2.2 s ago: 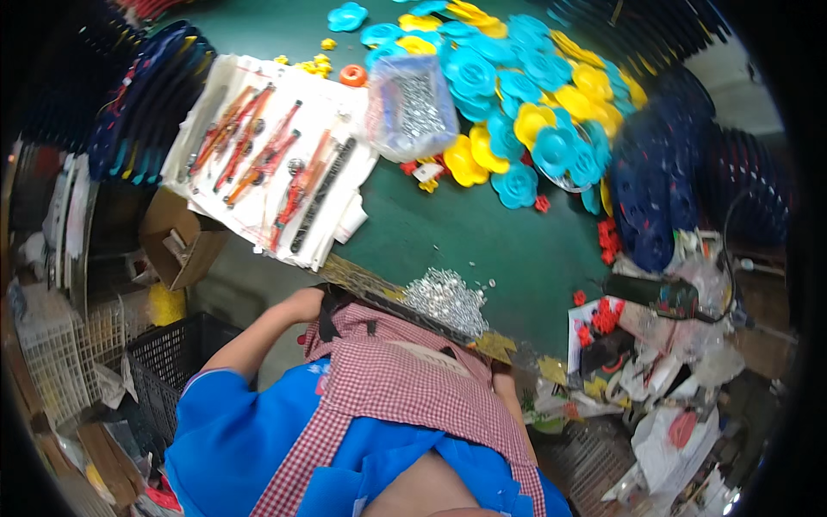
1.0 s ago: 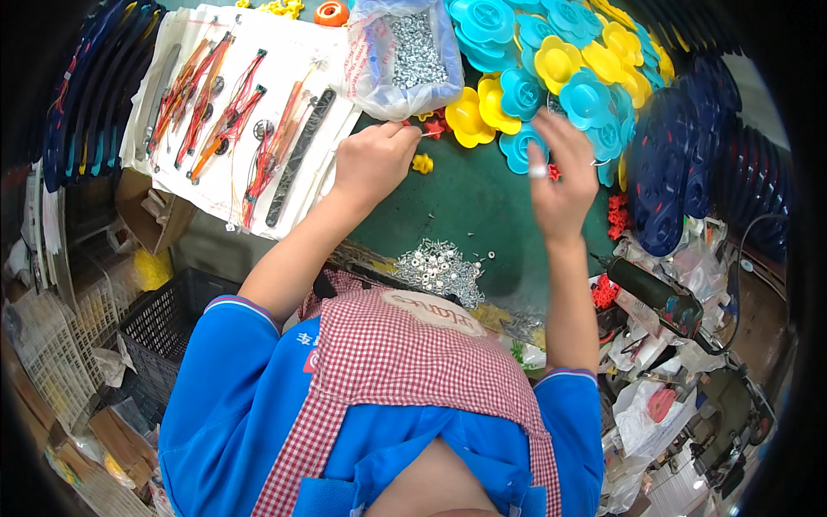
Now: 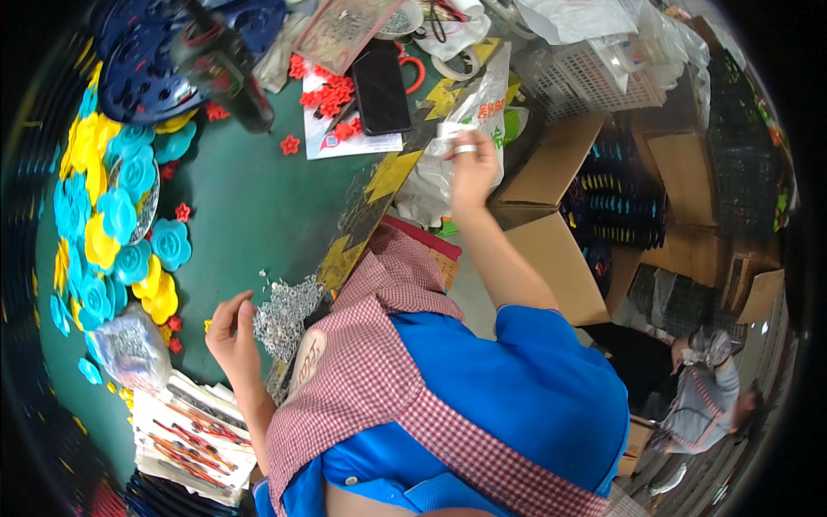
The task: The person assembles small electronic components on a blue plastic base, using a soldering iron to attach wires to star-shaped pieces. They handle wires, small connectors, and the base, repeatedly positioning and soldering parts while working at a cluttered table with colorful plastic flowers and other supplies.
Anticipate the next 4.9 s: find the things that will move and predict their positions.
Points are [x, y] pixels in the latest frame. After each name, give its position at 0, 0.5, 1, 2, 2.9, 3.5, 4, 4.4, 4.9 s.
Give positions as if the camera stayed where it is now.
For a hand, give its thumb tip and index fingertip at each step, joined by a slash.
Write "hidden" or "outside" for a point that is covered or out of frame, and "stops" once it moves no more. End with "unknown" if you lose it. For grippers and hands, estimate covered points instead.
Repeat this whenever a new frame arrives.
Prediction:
navy blue plastic base: [155, 67] [155, 67] [155, 67] [155, 67] [155, 67] [155, 67] [119, 60] [107, 327] [190, 276]
yellow plastic flower: [162, 300] [162, 300] [162, 300] [157, 285] [222, 354] [212, 334] [212, 334] [212, 334] hidden
turquoise plastic flower: [171, 244] [171, 244] [171, 244] [167, 254] [220, 268] [220, 268] [220, 268] [220, 268] hidden
white paper scrap: [452, 134] [477, 98] hidden hidden hidden hidden hidden hidden hidden
left hand: [246, 303]/[248, 292] [242, 292]/[244, 283] [239, 291]/[241, 283] [166, 300]/[163, 293] [213, 368]/[200, 363] [277, 326]/[231, 293] [230, 318]/[194, 304] [118, 345]/[99, 329] [185, 374]/[169, 360]
right hand: [461, 133]/[460, 131] [476, 92]/[480, 89] [479, 103]/[477, 97] [178, 230]/[174, 224] [173, 298]/[151, 291] [244, 182]/[234, 178] [132, 91]/[141, 67] unknown

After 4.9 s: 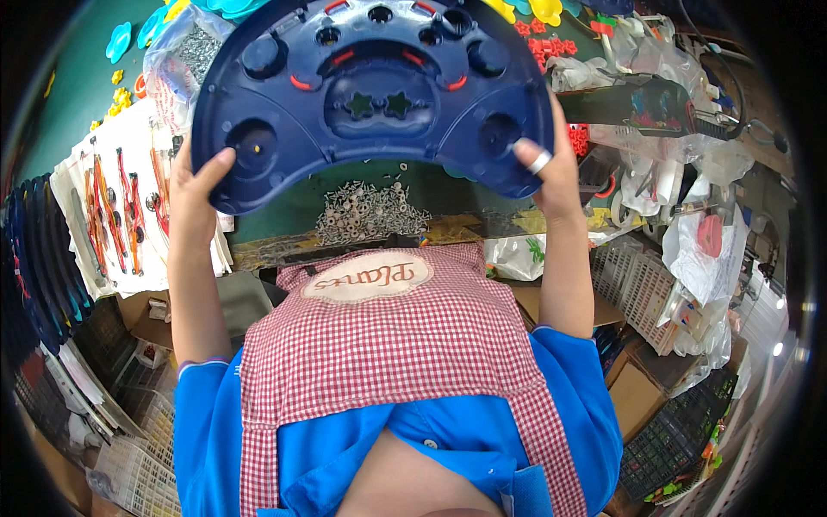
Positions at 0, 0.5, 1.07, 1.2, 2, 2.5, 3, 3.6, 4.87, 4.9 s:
navy blue plastic base: [375, 93] [382, 113] [385, 109] [384, 109] [383, 107] [377, 127] stops
small red plastic star: hidden hidden hidden hidden hidden hidden hidden [499, 37] [393, 142] [393, 142]
left hand: [228, 149]/[222, 117] [267, 150]/[246, 116] [264, 138]/[254, 122] [265, 136]/[254, 122] [268, 142]/[251, 126] [138, 93]/[134, 83] [146, 75]/[144, 59] [383, 144]/[384, 123] [361, 222]/[360, 216] [361, 222]/[359, 217]
right hand: [516, 143]/[535, 85] [491, 157]/[518, 113] [499, 157]/[524, 117] [500, 157]/[524, 117] [501, 158]/[527, 116] [526, 142]/[536, 116] [517, 65]/[515, 43] [495, 43]/[497, 25] [397, 216]/[393, 207] [398, 216]/[392, 206]

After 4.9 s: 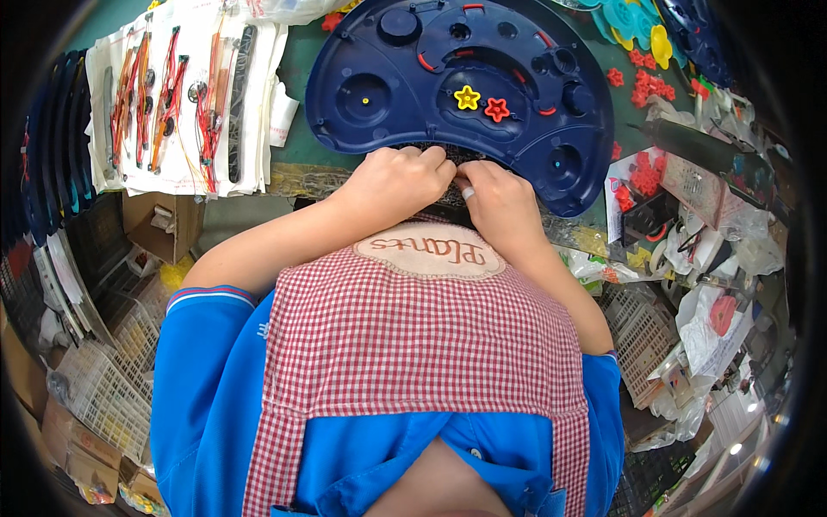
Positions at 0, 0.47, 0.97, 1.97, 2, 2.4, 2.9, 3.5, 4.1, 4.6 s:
dark green electric screwdriver: [708, 158] [708, 158] [708, 158] [708, 158] [708, 158] [708, 158] [721, 180] [728, 235] [589, 215] [647, 210]
orange circuit strip with wires and speaker: hidden hidden hidden hidden hidden [220, 88] [227, 49] [234, 7] [470, 105] [474, 143]
left hand: [427, 181]/[427, 175] [461, 96]/[465, 86] [459, 93]/[459, 88] [458, 100]/[465, 85] [459, 103]/[467, 86] [211, 108]/[205, 103] [231, 58]/[222, 62] unknown
right hand: [464, 186]/[462, 175] [464, 185]/[464, 177] [472, 186]/[470, 172] [506, 114]/[507, 108] [506, 115]/[507, 108] [711, 199]/[730, 207] [710, 179]/[715, 155] [723, 257]/[709, 187] [517, 211]/[558, 126] [628, 260]/[653, 122]

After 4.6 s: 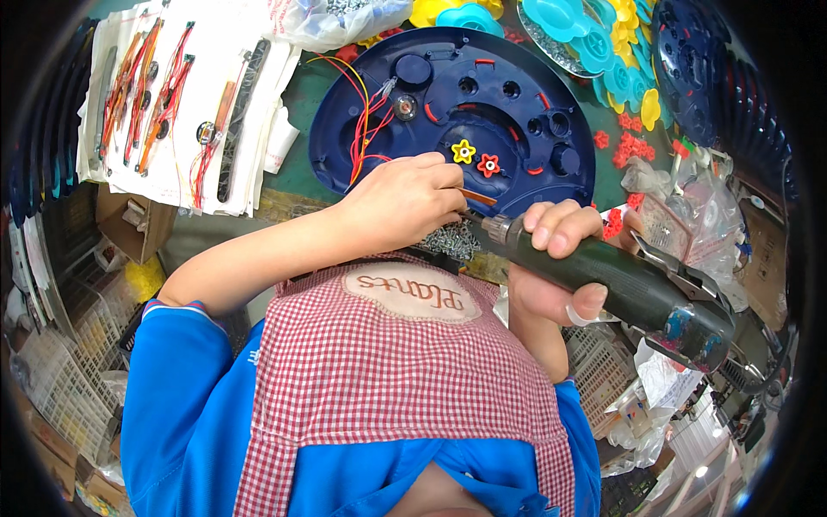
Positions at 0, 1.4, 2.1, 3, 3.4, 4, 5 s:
dark green electric screwdriver: [620, 284] [675, 265] [653, 250] [658, 229] [630, 243] [650, 247] [616, 219]
orange circuit strip with wires and speaker: [465, 195] [499, 174] [491, 169] [493, 173] [482, 161] [492, 167] [471, 153]
left hand: [451, 218]/[455, 206] [479, 203]/[487, 183] [487, 175]/[493, 164] [485, 182]/[492, 164] [451, 159]/[458, 146] [468, 184]/[478, 162] [451, 151]/[458, 136]
right hand: [598, 324]/[638, 202] [639, 303]/[658, 195] [607, 226]/[627, 171] [603, 234]/[632, 144] [589, 247]/[614, 158] [626, 289]/[643, 166] [549, 204]/[587, 118]

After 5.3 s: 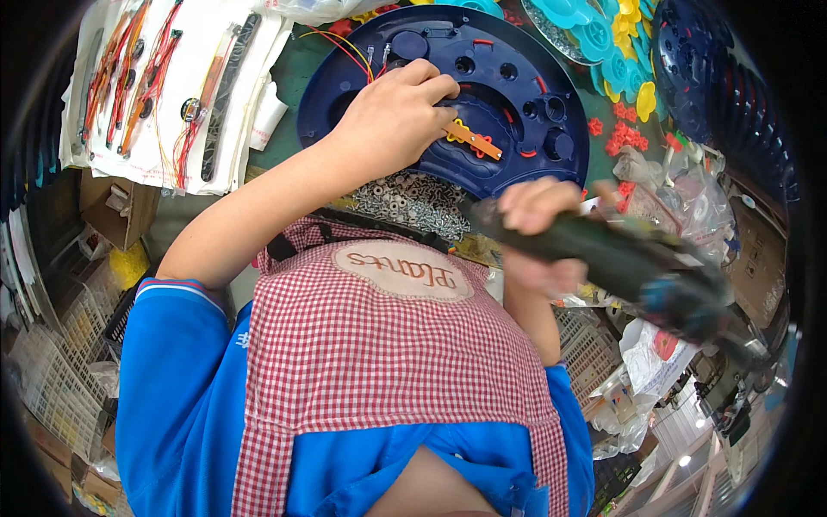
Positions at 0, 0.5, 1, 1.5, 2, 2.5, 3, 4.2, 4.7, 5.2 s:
dark green electric screwdriver: [610, 261] [614, 280] [638, 242] [632, 197] [600, 160] [630, 148] [583, 156] [478, 119] [492, 110] [520, 105]
orange circuit strip with wires and speaker: [472, 138] [471, 139] [471, 139] [464, 136] [449, 130] [354, 111] stops
left hand: [439, 129]/[452, 110] [436, 217]/[444, 203] [434, 176]/[438, 158] [430, 164]/[437, 126] [433, 163]/[433, 137] outside [380, 147]/[379, 129] [358, 149]/[348, 134] [353, 147]/[348, 137] [351, 145]/[351, 127]
right hand: [556, 292]/[586, 170] [593, 329]/[617, 202] [621, 301]/[653, 149] [619, 236]/[623, 107] [510, 144]/[556, 50] [592, 146]/[611, 48] [576, 231]/[593, 33] [374, 165]/[413, 36] [394, 134]/[443, 19] [464, 155]/outside

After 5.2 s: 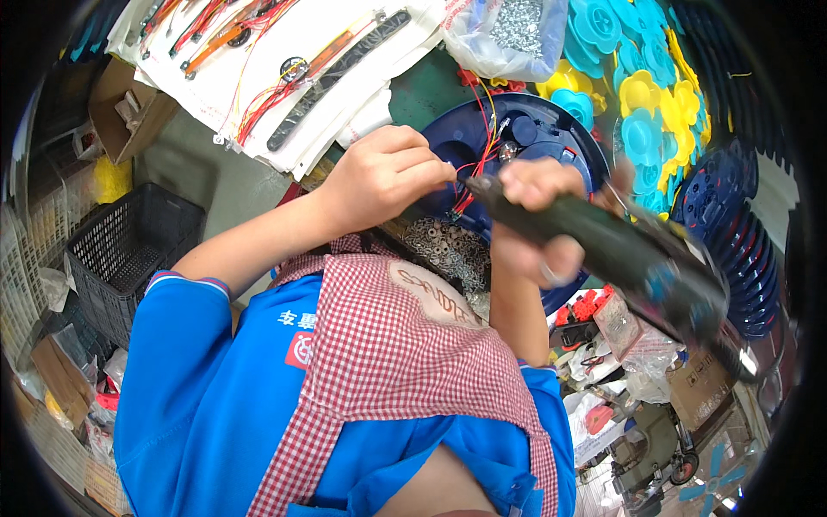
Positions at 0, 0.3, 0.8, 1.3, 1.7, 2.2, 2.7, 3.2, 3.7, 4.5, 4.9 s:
dark green electric screwdriver: [607, 252] [619, 324] [610, 376] [587, 371] [598, 367] [608, 353] [633, 337] [674, 327] [695, 284] [673, 325] [665, 335]
orange circuit strip with wires and speaker: [476, 174] [476, 174] [529, 221] [523, 219] [547, 235] [544, 233] [536, 229] [544, 228] stops
left hand: [432, 184]/[443, 172] [479, 218]/[498, 210] [492, 168]/[501, 164] [495, 187]/[515, 180] [544, 206]/[557, 183] [579, 223]/[585, 215] [576, 218]/[582, 208] [608, 195]/[611, 186] [616, 181]/[618, 171] [588, 220]/[602, 207] [615, 172]/[617, 167]
right hand: [573, 279]/[622, 152] [591, 368]/[655, 252] [602, 378]/[634, 326] [576, 356]/[601, 325] [588, 373]/[623, 322] [591, 347]/[622, 296] [620, 329]/[640, 277] [678, 312]/[705, 296] [697, 258]/[715, 243] [678, 323]/[699, 283] [671, 322]/[691, 294]

